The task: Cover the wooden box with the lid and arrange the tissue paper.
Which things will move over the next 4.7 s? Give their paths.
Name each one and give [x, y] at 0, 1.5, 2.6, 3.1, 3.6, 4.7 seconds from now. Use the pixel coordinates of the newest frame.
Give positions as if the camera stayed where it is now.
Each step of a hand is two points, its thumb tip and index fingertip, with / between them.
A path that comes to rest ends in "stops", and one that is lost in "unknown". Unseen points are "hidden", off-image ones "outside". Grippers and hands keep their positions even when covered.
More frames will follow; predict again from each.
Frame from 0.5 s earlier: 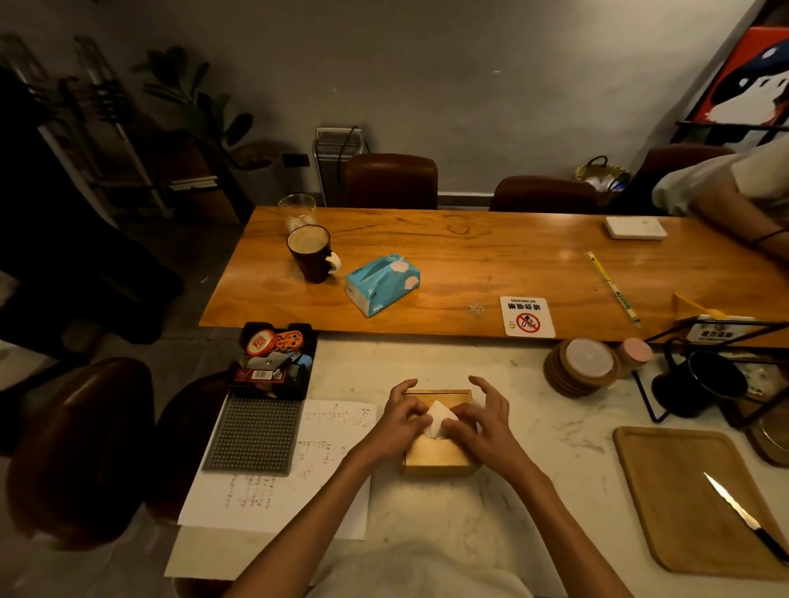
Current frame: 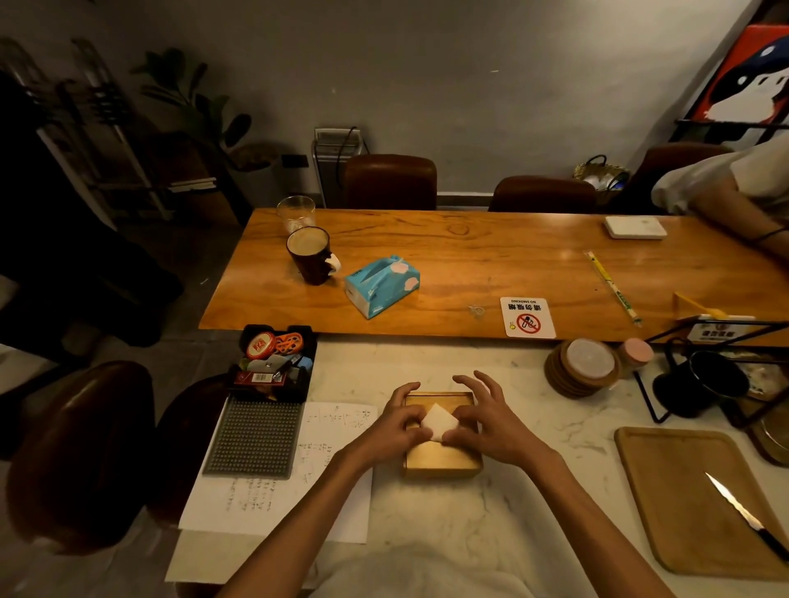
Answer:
square wooden tissue box with lid: [441, 434] [441, 434] [441, 434] [441, 434] [441, 434] [397, 359]
white tissue paper: [439, 422] [442, 424] [440, 425] [440, 425] [440, 425] [396, 350]
left hand: [433, 430]/[429, 431] [426, 428]/[421, 428] [426, 424]/[426, 420] [427, 424]/[427, 424] [424, 420]/[428, 413] [365, 339]/[390, 342]
right hand: [441, 434]/[448, 434] [460, 422]/[458, 426] [457, 423]/[454, 426] [457, 424]/[454, 425] [462, 421]/[456, 420] [434, 343]/[416, 346]

